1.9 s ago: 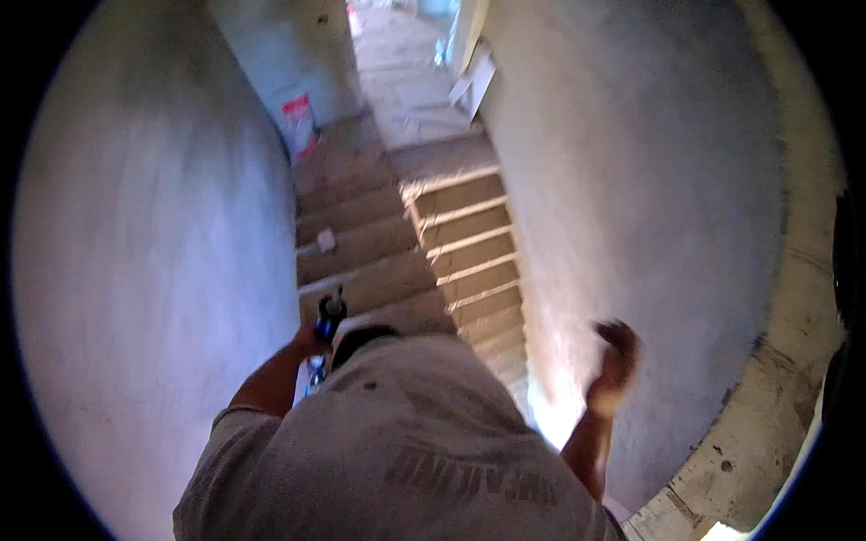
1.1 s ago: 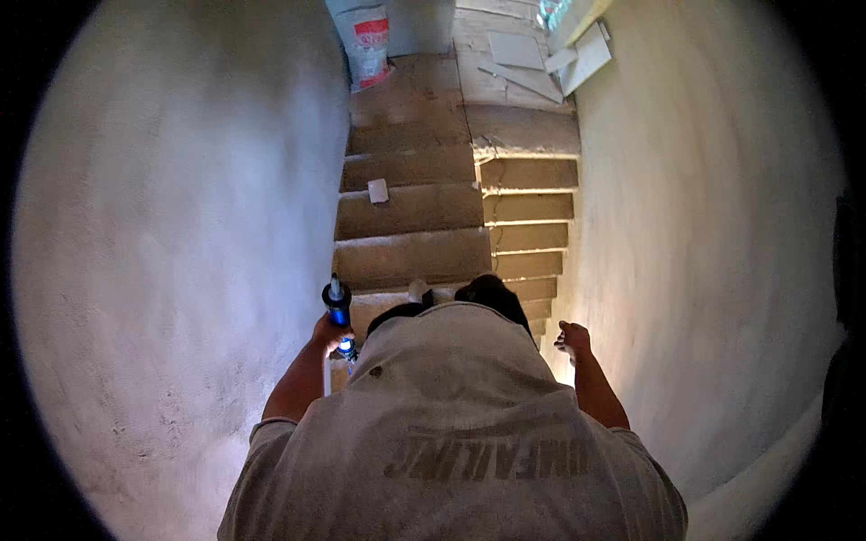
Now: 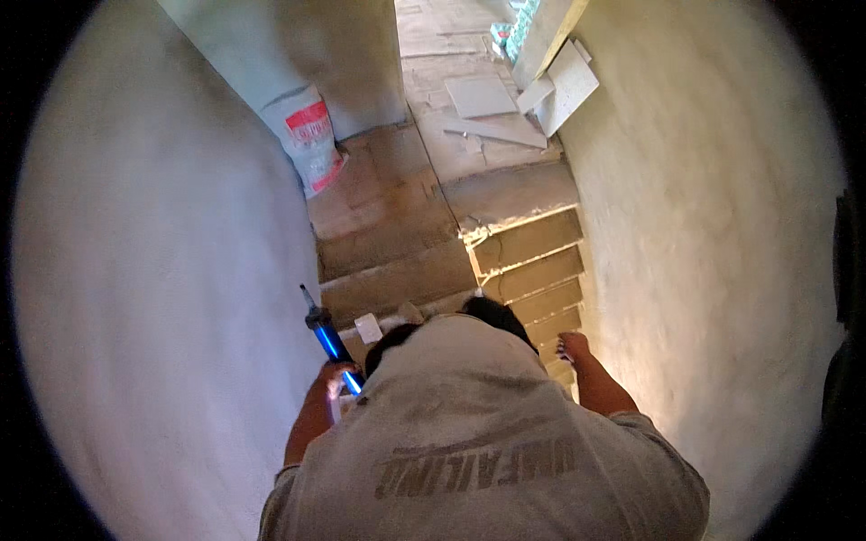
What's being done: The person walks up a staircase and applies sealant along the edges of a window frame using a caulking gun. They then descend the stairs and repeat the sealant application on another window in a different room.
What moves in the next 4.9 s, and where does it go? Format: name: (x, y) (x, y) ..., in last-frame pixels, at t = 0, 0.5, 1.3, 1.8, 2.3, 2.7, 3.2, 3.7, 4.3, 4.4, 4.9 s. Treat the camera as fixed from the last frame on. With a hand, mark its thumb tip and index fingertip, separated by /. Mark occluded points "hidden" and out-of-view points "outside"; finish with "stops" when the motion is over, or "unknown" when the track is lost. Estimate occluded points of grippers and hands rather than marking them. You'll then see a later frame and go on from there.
blue caulking gun: (338, 357) (351, 263) (555, 108) (595, 149) (650, 224) (641, 268) (642, 256) (634, 254) (638, 247) (634, 244) (634, 251)
left hand: (354, 367)/(351, 360) (362, 262)/(361, 267) (557, 116)/(549, 115) (596, 154)/(591, 151) (648, 229)/(646, 227) (638, 271)/(636, 269) (640, 259)/(637, 256) (632, 255)/(629, 254) stops
right hand: (559, 331)/(558, 338) (546, 230)/(545, 237) (589, 285)/(586, 285) (583, 247)/(580, 250) (577, 284)/(573, 282) (567, 295)/(564, 293) (582, 312)/(579, 309) (566, 295)/(563, 293) (559, 289)/(558, 286) (549, 273)/(546, 270) (582, 290)/(579, 287)

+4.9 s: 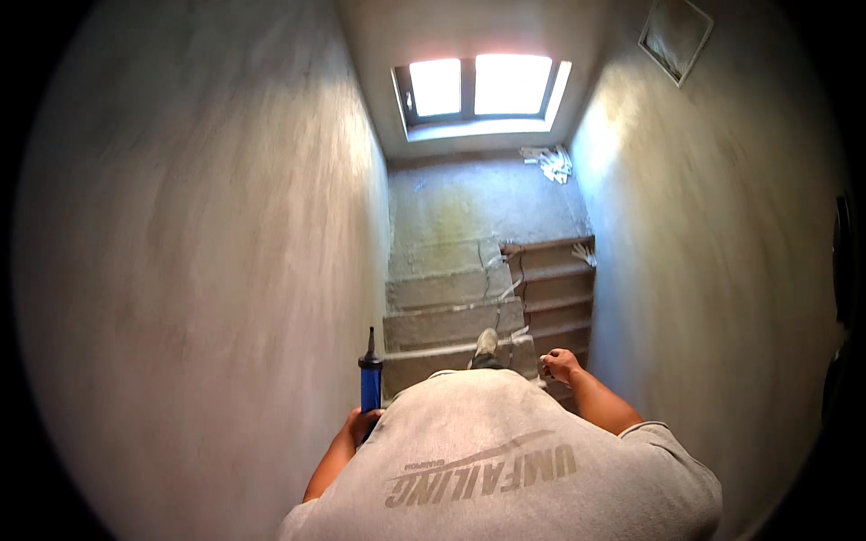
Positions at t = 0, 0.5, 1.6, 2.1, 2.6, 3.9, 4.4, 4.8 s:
blue caulking gun: (371, 399) (379, 391) (366, 398) (392, 429) (393, 345) (380, 266) (398, 236) (408, 206)
dark-framed glass window sash: (434, 88) (434, 88) (434, 88) (434, 88) (434, 88) (521, 135) (590, 184) (613, 195)
left hand: (380, 411)/(382, 411) (384, 405)/(387, 407) (376, 409)/(379, 410) (407, 442)/(407, 436) (409, 350)/(402, 354) (394, 268)/(390, 265) (409, 240)/(406, 234) (424, 212)/(415, 200)
right hand: (541, 357)/(542, 362) (591, 368)/(592, 374) (571, 377)/(573, 384) (572, 322)/(577, 329) (463, 173)/(472, 179) (502, 248)/(519, 228) (606, 266)/(616, 264) (650, 247)/(649, 249)

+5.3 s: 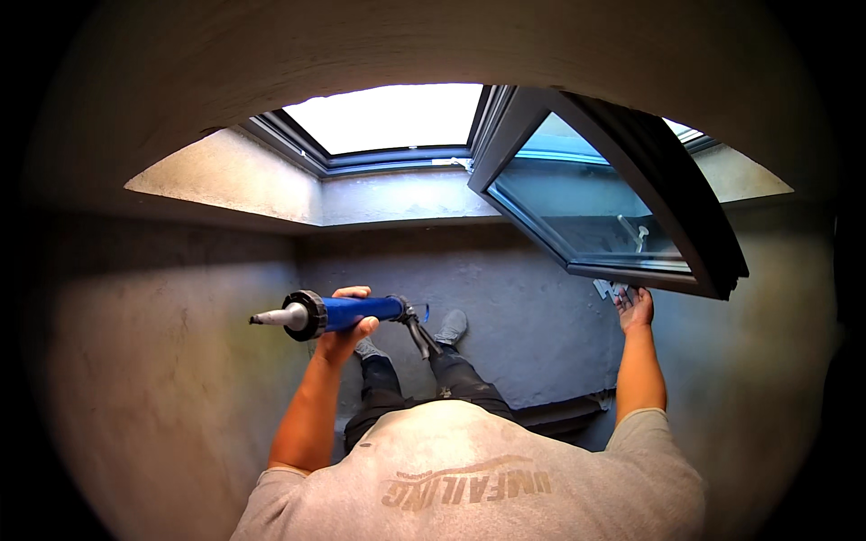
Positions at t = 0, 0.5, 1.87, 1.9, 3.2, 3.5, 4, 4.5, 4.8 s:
blue caulking gun: (360, 311) (396, 286) (449, 380) (439, 377) (335, 294) (329, 271) (321, 260) (276, 244) (275, 245)
dark-framed glass window sash: (595, 196) (683, 273) stops
left hand: (377, 321)/(363, 295) (413, 293)/(392, 264) (404, 392)/(429, 374) (396, 395)/(422, 374) (292, 273)/(313, 260) (285, 260)/(306, 245) (273, 248)/(297, 235) (239, 218)/(268, 206) (234, 213)/(264, 202)
right hand: (642, 286)/(632, 282) (488, 389)/(485, 385) (567, 422)/(551, 393) (565, 427)/(540, 397) (401, 414)/(400, 377) (401, 393)/(396, 359) (388, 381)/(385, 350) (319, 350)/(320, 321) (314, 342)/(315, 316)

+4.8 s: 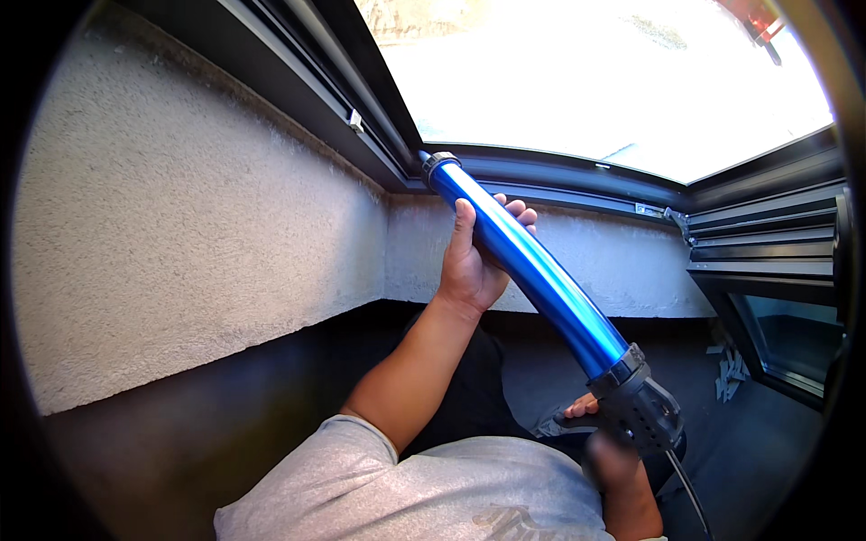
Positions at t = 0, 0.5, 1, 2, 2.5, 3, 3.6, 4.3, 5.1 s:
blue caulking gun: (544, 280) (538, 281) (545, 274) (575, 254) (572, 255) (572, 256) (560, 257) (545, 254) (548, 257)
left hand: (453, 203)/(504, 197) (442, 204)/(501, 197) (451, 204)/(505, 198) (489, 209)/(518, 201) (491, 212)/(519, 205) (492, 213)/(522, 205) (481, 212)/(515, 204) (469, 211)/(505, 199) (466, 218)/(502, 205)
right hand: (593, 442)/(591, 400) (595, 432)/(596, 410) (612, 422)/(600, 410) (670, 408)/(644, 395) (667, 402)/(641, 395) (674, 406)/(649, 396) (640, 436)/(623, 391) (630, 452)/(615, 394) (639, 448)/(622, 401)

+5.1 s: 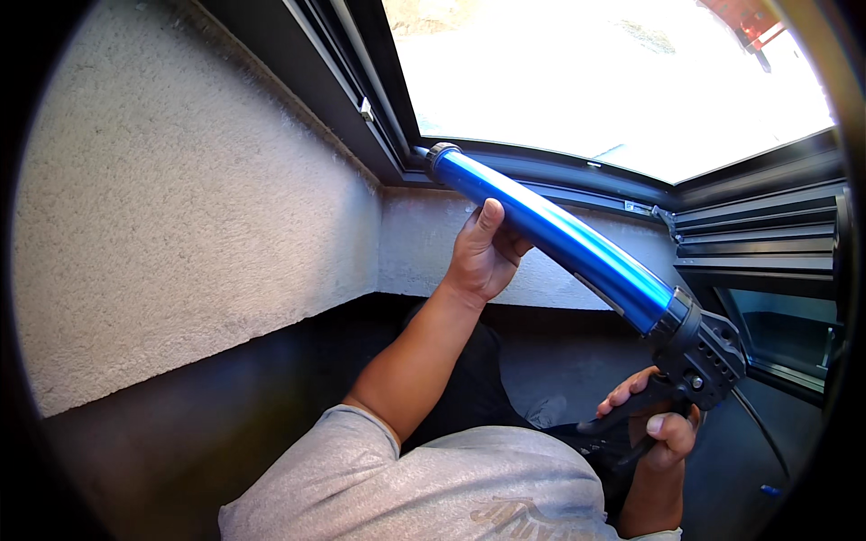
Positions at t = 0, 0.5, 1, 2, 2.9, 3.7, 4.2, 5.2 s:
blue caulking gun: (568, 242) (578, 240) (598, 264) (808, 404) (708, 493) (693, 347) (700, 335) (698, 332)
left hand: (488, 204)/(518, 194) (496, 205)/(523, 194) (518, 228)/(543, 214) unknown
right hand: (658, 419)/(637, 377) (677, 414)/(657, 371) (703, 422)/(684, 372) unknown

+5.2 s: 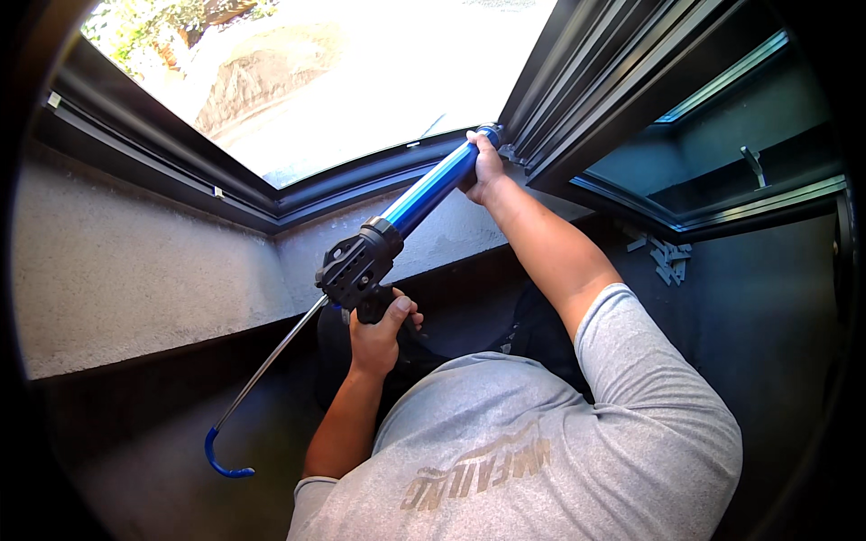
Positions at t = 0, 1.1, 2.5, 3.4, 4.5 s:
blue caulking gun: (419, 200) (426, 164) (433, 177) (435, 267) hidden
left hand: (405, 299)/(407, 300) (397, 260)/(392, 260) (316, 261)/(371, 251) (314, 461)/(315, 383) (483, 477)/(482, 460)
right hand: (470, 134)/(462, 146) (489, 121)/(471, 129) (487, 134)/(470, 141) (494, 221)/(461, 238) unknown

